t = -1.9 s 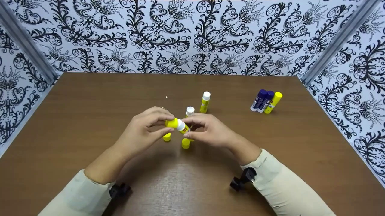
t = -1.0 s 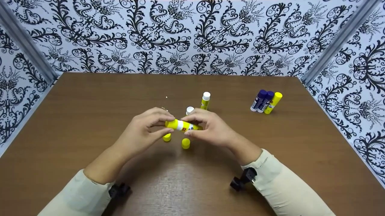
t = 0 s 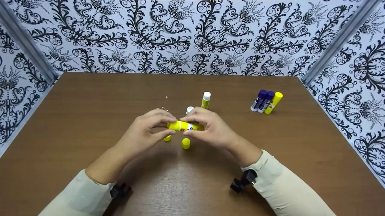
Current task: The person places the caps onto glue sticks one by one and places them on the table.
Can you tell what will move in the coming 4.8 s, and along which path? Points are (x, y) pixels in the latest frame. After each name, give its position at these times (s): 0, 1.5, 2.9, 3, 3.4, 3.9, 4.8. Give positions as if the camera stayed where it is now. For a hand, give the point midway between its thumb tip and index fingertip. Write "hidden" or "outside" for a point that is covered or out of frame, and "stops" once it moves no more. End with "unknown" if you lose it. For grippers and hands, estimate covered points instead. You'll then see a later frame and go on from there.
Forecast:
yellow glue stick: (189, 127) (202, 122) (263, 91) (268, 90) (285, 84) (293, 89) (289, 99)
yellow glue stick cap: (174, 125) (186, 120) (265, 77) (271, 75) (290, 71) (300, 75) (295, 89)
left hand: (178, 131) (191, 125) (188, 115) (188, 115) (187, 117) (181, 119) (181, 124)
right hand: (183, 130) (193, 124) (263, 89) (268, 87) (285, 83) (295, 85) (292, 96)

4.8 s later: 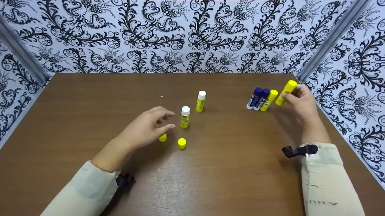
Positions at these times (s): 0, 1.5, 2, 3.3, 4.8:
yellow glue stick: (284, 96) (274, 106) stops
yellow glue stick cap: (291, 86) (281, 96) stops
left hand: (176, 124) (174, 129) (173, 137) (169, 142) (169, 141)
right hand: (287, 93) (276, 103) stops

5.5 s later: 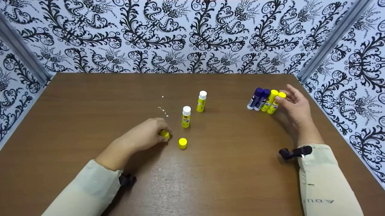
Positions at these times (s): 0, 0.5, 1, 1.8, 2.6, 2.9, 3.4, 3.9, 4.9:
yellow glue stick cap: (165, 135) (167, 134) (168, 132) (170, 129) (171, 127) (172, 127) (173, 126) (175, 124) (177, 123)
left hand: (170, 140) (172, 138) (172, 135) (174, 132) (177, 130) (177, 130) (178, 129) (179, 128) (182, 127)
right hand: (284, 93) (290, 86) (291, 80) (274, 80) (238, 82) (229, 84) (217, 89) (210, 95) (202, 102)

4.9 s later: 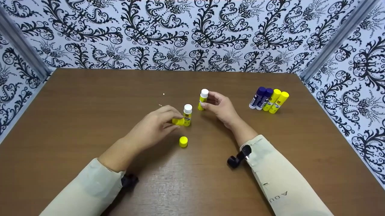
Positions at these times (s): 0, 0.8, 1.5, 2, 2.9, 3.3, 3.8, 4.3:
yellow glue stick cap: (178, 121) (179, 119) (179, 117) (178, 116) (179, 116) (178, 113) stops
left hand: (183, 126) (184, 124) (183, 122) (183, 121) (183, 121) (182, 119) (181, 118) (180, 115)

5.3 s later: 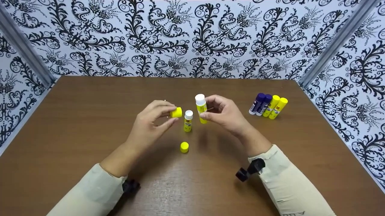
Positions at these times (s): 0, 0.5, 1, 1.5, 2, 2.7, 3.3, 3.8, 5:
yellow glue stick: (202, 109) (197, 115) (194, 118) (195, 120) (197, 120) (198, 120) (198, 121) (199, 123) (203, 122)
yellow glue stick cap: (176, 112) (177, 112) (178, 113) (179, 114) (180, 117) (181, 118) (182, 119) (184, 121) (187, 121)
left hand: (178, 117) (178, 117) (180, 117) (180, 118) (181, 120) (183, 122) (183, 123) (184, 124) (187, 124)
right hand: (201, 111) (195, 118) (193, 122) (192, 124) (194, 124) (193, 123) (192, 124) (192, 126) (196, 125)

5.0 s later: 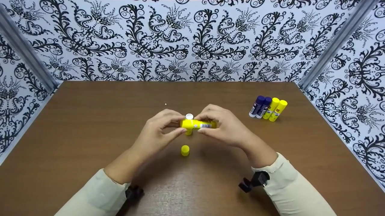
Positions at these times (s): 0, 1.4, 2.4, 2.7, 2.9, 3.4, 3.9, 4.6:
yellow glue stick: (203, 125) (249, 105) (287, 91) (294, 94) (296, 96) (297, 102) (290, 110) (284, 114)
yellow glue stick cap: (187, 124) (239, 94) (290, 79) (300, 81) (305, 83) (304, 92) (296, 100) (291, 105)
left hand: (187, 127) (190, 130) (193, 141) (193, 144) (192, 145) (190, 146) (190, 149) (191, 152)
right hand: (197, 128) (245, 105) (287, 91) (295, 92) (298, 93) (298, 101) (292, 109) (285, 114)

